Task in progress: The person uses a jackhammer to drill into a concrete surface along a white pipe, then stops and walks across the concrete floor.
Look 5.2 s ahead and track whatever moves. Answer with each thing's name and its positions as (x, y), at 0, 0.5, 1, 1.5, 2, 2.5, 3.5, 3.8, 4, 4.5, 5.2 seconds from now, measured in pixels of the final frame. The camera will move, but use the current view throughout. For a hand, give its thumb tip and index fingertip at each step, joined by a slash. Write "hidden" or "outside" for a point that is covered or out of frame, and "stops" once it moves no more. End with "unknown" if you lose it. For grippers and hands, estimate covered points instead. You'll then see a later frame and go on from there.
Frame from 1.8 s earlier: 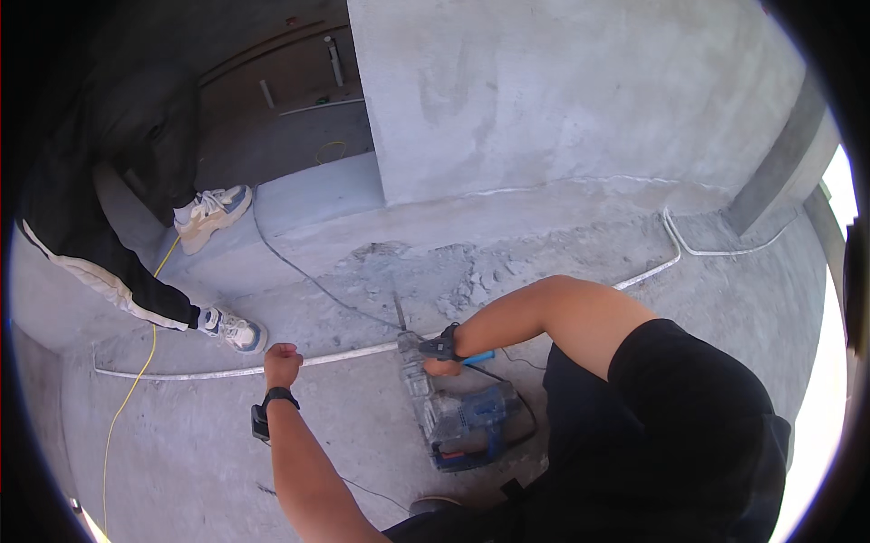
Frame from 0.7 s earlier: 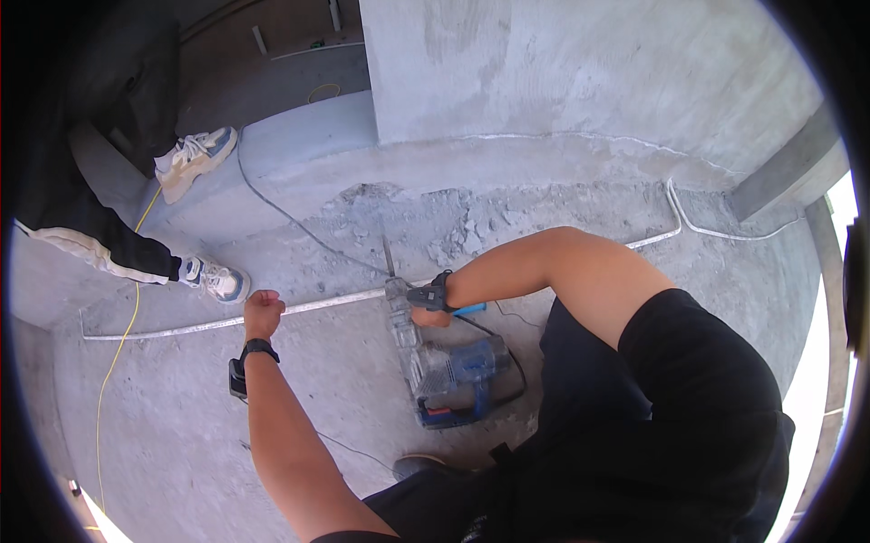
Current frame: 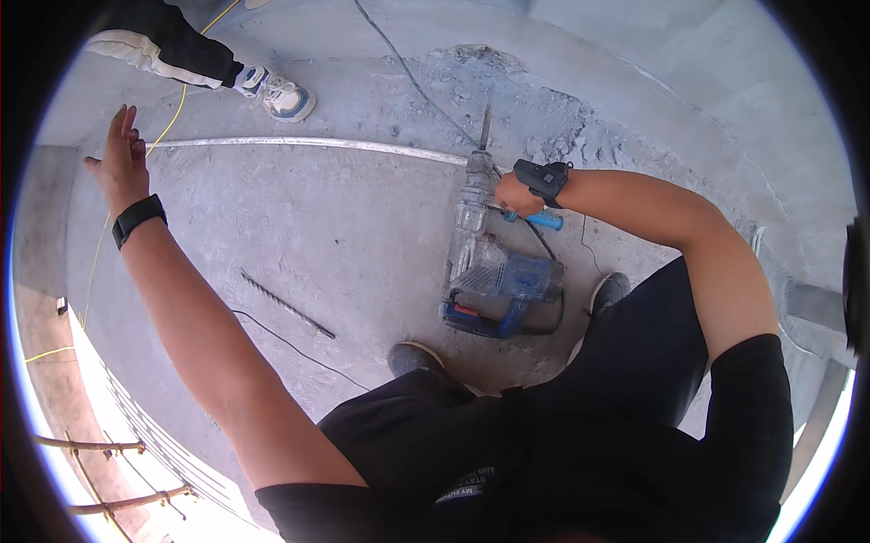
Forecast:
left hand: (132, 105)/(95, 156) (296, 146)/(286, 145) (303, 139)/(295, 138) (299, 114)/(295, 123) (340, 264)/(331, 254) outside/(396, 540) outside outside outside outside outside
right hand: (518, 207)/(515, 203) (517, 217)/(512, 212) (507, 217)/(506, 211) (509, 219)/(506, 213) (657, 250)/(666, 242) (791, 406)/(798, 395) unknown

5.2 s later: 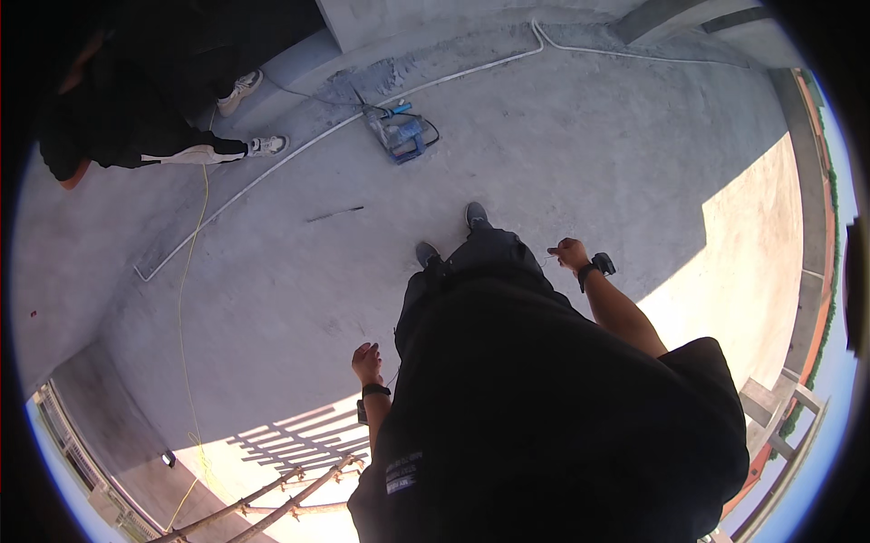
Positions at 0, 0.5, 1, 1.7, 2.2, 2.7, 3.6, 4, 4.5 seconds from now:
left hand: (376, 342)/(371, 341) (363, 327)/(365, 330) (371, 331)/(369, 331) (358, 319)/(370, 327) (358, 320)/(372, 329) (366, 330)/(380, 336) stops
right hand: (549, 246)/(559, 247) (544, 246)/(555, 248) (552, 257)/(563, 260) (553, 254)/(563, 257) (552, 250)/(561, 253) (549, 236)/(559, 239) (555, 264)/(565, 267) stops

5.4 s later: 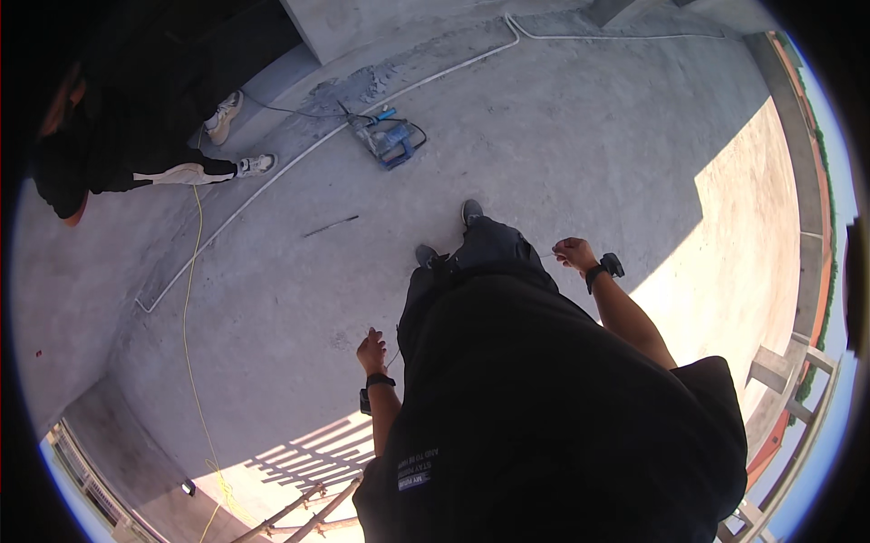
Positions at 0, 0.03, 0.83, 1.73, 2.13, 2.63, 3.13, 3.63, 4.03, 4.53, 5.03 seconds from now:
left hand: (372, 326)/(381, 330) (373, 326)/(381, 330) (373, 327)/(381, 332) (373, 316)/(373, 317) (371, 308)/(375, 315) (376, 326)/(377, 327) (372, 328)/(377, 331) (368, 311)/(371, 314) (345, 278)/(348, 281) (332, 251)/(330, 251) (284, 285)/(283, 282)
right hand: (556, 245)/(558, 247) (556, 246)/(558, 248) (555, 255)/(558, 257) (563, 256)/(564, 259) (567, 258)/(568, 262) (560, 254)/(561, 257) (560, 256)/(560, 259) (555, 231)/(557, 235) (515, 158)/(519, 161) (467, 142)/(471, 146) (460, 189)/(465, 194)

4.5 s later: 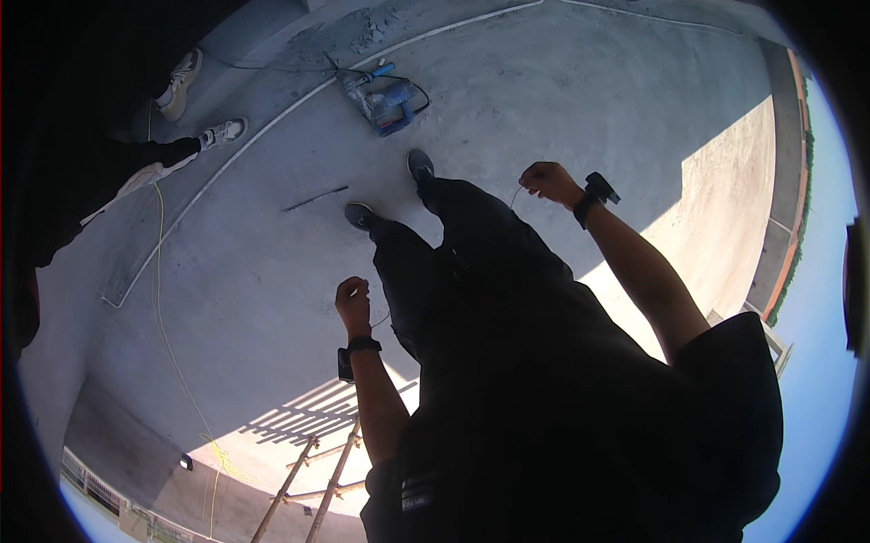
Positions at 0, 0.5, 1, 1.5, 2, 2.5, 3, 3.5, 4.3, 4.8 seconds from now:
left hand: (364, 279)/(360, 278) (308, 313)/(304, 307) (310, 323)/(306, 317) (317, 337)/(310, 330) (314, 338)/(307, 331) (311, 336)/(305, 328) stops
right hand: (526, 176)/(528, 178) (507, 219)/(509, 222) (500, 230)/(504, 228) (483, 226)/(488, 223) (481, 223)/(486, 224) (490, 223)/(496, 221) (483, 221)/(489, 221) (483, 221)/(488, 220) (479, 224)/(483, 225) (482, 226)/(486, 227)

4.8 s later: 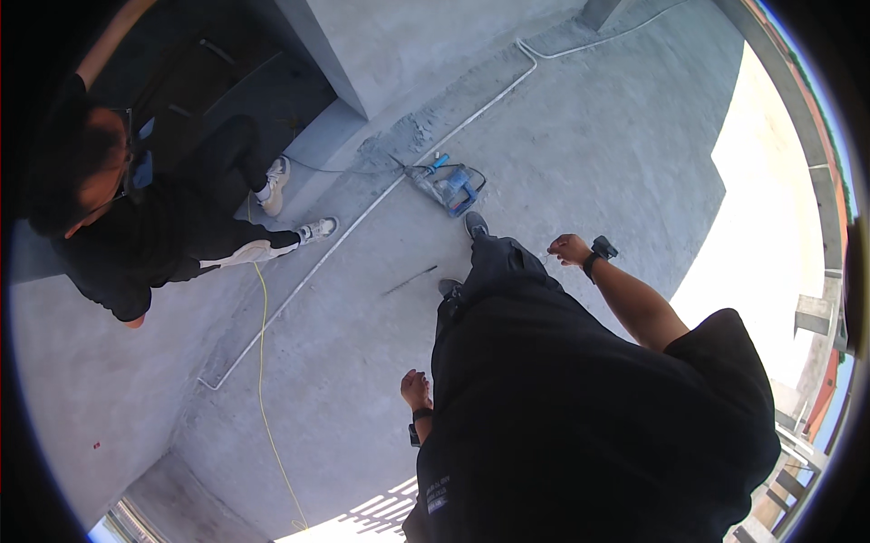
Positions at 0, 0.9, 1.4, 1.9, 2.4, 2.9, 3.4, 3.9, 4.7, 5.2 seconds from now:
left hand: (422, 370)/(415, 366) (421, 368)/(418, 364) (393, 312)/(390, 311) (390, 306)/(383, 304) (359, 275)/(354, 275) (349, 289)/(343, 287) (292, 289)/(289, 286) (301, 296)/(299, 293) (312, 286)/(312, 285) (313, 283)/(318, 286)
right hand: (549, 247)/(553, 248) (551, 237)/(555, 238) (505, 142)/(511, 138) (486, 117)/(493, 113) (499, 132)/(509, 130) (443, 57)/(459, 51) (371, 14)/(392, 0) outside outside outside

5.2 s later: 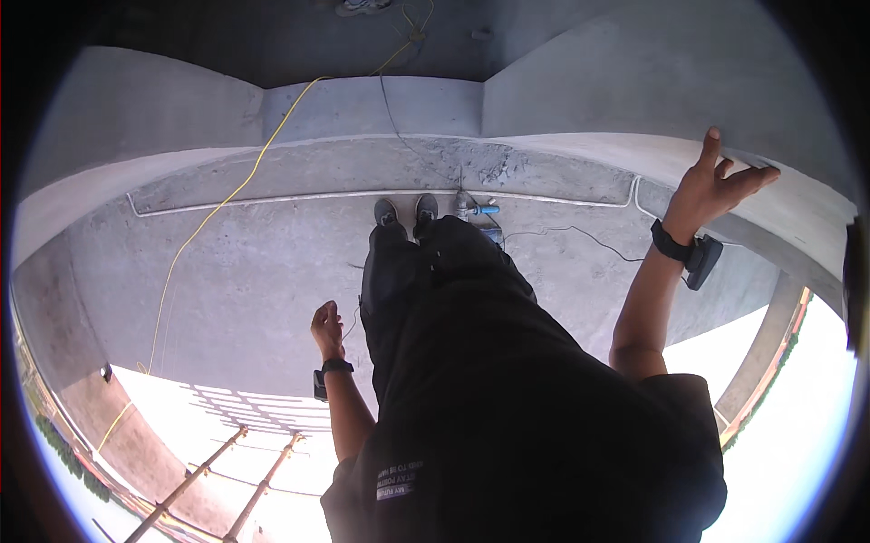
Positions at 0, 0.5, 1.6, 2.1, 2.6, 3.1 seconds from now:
left hand: (334, 303)/(334, 302) (346, 365)/(347, 365) (316, 375)/(316, 371) stops
right hand: (710, 127)/(774, 165) (678, 146)/(728, 160) (487, 327)/(490, 325) (491, 321)/(494, 318) (485, 321)/(489, 319) (483, 322)/(485, 321)

